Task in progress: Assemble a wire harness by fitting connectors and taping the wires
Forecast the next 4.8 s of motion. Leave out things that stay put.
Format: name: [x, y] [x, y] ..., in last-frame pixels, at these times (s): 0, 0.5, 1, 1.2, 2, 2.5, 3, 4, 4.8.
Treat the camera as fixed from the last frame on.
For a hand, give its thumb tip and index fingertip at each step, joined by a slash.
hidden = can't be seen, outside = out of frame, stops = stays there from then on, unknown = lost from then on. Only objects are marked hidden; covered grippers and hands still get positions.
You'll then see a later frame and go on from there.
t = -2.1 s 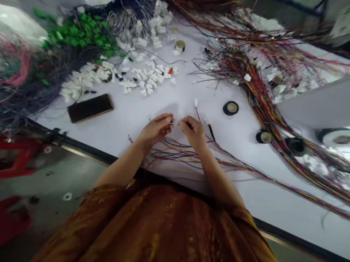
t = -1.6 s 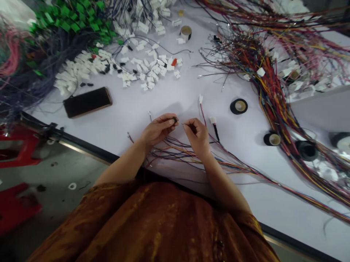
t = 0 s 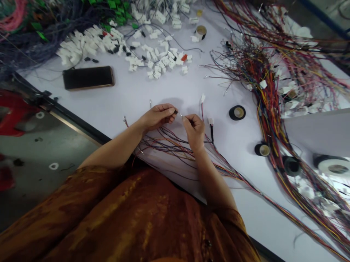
small black connector: [176, 111] [177, 113] [177, 116] [178, 118] [176, 114] [220, 95] stops
multicolored wire harness: [213, 163] [214, 165] [213, 165] [213, 165] [213, 164] [217, 165] [215, 168] [220, 174] [223, 174]
left hand: [176, 110]/[176, 112] [178, 111]/[176, 114] [179, 115]/[176, 117] [180, 117]/[177, 120] [179, 113]/[174, 117] [173, 144]/[178, 140] [144, 141]/[136, 137] [155, 142]/[155, 141] [154, 131]/[151, 128]
right hand: [184, 118]/[184, 123] [183, 119]/[183, 124] [183, 120]/[183, 125] [182, 121]/[183, 125] [184, 121]/[184, 126] [218, 143]/[216, 144] [211, 150]/[213, 140] [219, 176]/[217, 173] [224, 175]/[221, 175]

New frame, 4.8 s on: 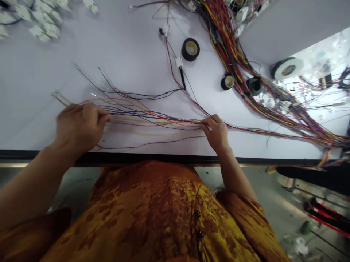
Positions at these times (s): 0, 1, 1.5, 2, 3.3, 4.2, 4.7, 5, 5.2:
left hand: [106, 116]/[102, 115] [123, 126]/[129, 121] [122, 126]/[128, 121] [121, 126]/[128, 121] [123, 123]/[129, 120] [120, 121]/[125, 118] stops
right hand: [202, 123]/[200, 124] [198, 129]/[197, 131] [196, 129]/[194, 128] [206, 122]/[202, 123] [194, 130]/[194, 132] [202, 125]/[203, 129] [198, 128]/[195, 128] [196, 127]/[195, 129] [198, 125]/[196, 129]

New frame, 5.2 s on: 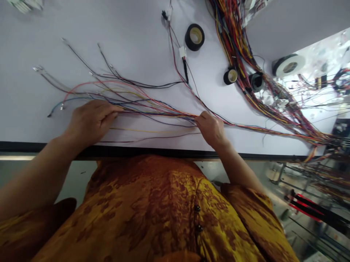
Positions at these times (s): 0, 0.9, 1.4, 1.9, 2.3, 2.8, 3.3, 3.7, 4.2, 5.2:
multicolored wire harness: [196, 118] [197, 123] [202, 122] [204, 123] [197, 120] [195, 119] [191, 119] [189, 120] [189, 122] [167, 112]
left hand: [116, 114]/[122, 111] [129, 122]/[138, 114] [173, 129]/[175, 117] [137, 127]/[132, 113] [146, 115]/[148, 111] [151, 116]/[148, 118] [100, 118]/[103, 107] [129, 122]/[138, 115] [158, 117]/[150, 117] outside
right hand: [198, 120]/[195, 124] [203, 115]/[204, 128] unknown

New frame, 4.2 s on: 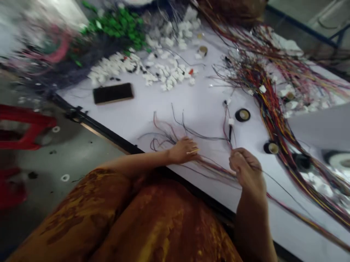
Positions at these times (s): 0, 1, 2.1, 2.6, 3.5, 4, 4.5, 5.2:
multicolored wire harness: [227, 172] [207, 153] [230, 155] [232, 156] [232, 156] [231, 157] [231, 158] [233, 155]
left hand: [199, 156]/[192, 153] [128, 69]/[128, 69] [196, 119]/[194, 117] [198, 114]/[196, 118] [198, 116]/[191, 124] [197, 119]/[192, 125] [197, 120]/[194, 124] [196, 115]/[193, 121]
right hand: [237, 152]/[235, 156] [206, 118]/[206, 116] [202, 118]/[201, 124] [200, 122]/[201, 129] [199, 124]/[201, 129] [198, 124]/[198, 128] [199, 124]/[199, 128] [203, 122]/[201, 124]

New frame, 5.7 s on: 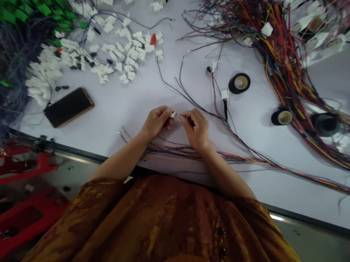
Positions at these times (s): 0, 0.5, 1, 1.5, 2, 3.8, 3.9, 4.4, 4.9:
small white connector: [173, 114] [176, 118] [179, 117] [166, 114] [163, 116] [165, 123] stops
black and white wire lead with white plug: hidden hidden hidden hidden hidden hidden hidden [230, 226] [225, 203]
left hand: [175, 108]/[173, 117] [177, 113]/[175, 120] [179, 114]/[177, 119] [171, 119]/[167, 121] [164, 113]/[164, 109] unknown
right hand: [182, 117]/[180, 120] [179, 120]/[181, 125] [183, 118]/[183, 120] [182, 126]/[177, 127] [277, 135]/[283, 119] unknown

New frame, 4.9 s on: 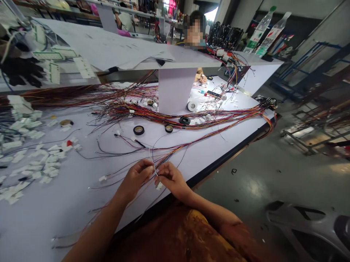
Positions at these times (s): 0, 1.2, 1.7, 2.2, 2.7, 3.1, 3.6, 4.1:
multicolored wire harness: [167, 156] [167, 156] [167, 156] [167, 156] [167, 156] [163, 158] [164, 160] [163, 162]
small white connector: [103, 178] [103, 178] [102, 177] [101, 176] [100, 176] [98, 167] [102, 169] [103, 169]
black and white wire lead with white plug: [158, 179] [159, 178] [153, 177] [141, 158] [151, 150] stops
left hand: [154, 169]/[152, 169] [155, 164]/[156, 164] [109, 153]/[109, 162] [93, 167]/[101, 169] [104, 175]/[105, 176] [97, 164]/[101, 170] [103, 165]/[104, 171] [102, 166]/[103, 172]
right hand: [156, 179]/[160, 173] [160, 178]/[160, 176] [164, 178]/[167, 178] [142, 153]/[141, 144] [106, 165]/[111, 165] [105, 164]/[111, 165] [108, 169]/[115, 169] [108, 164]/[111, 167]

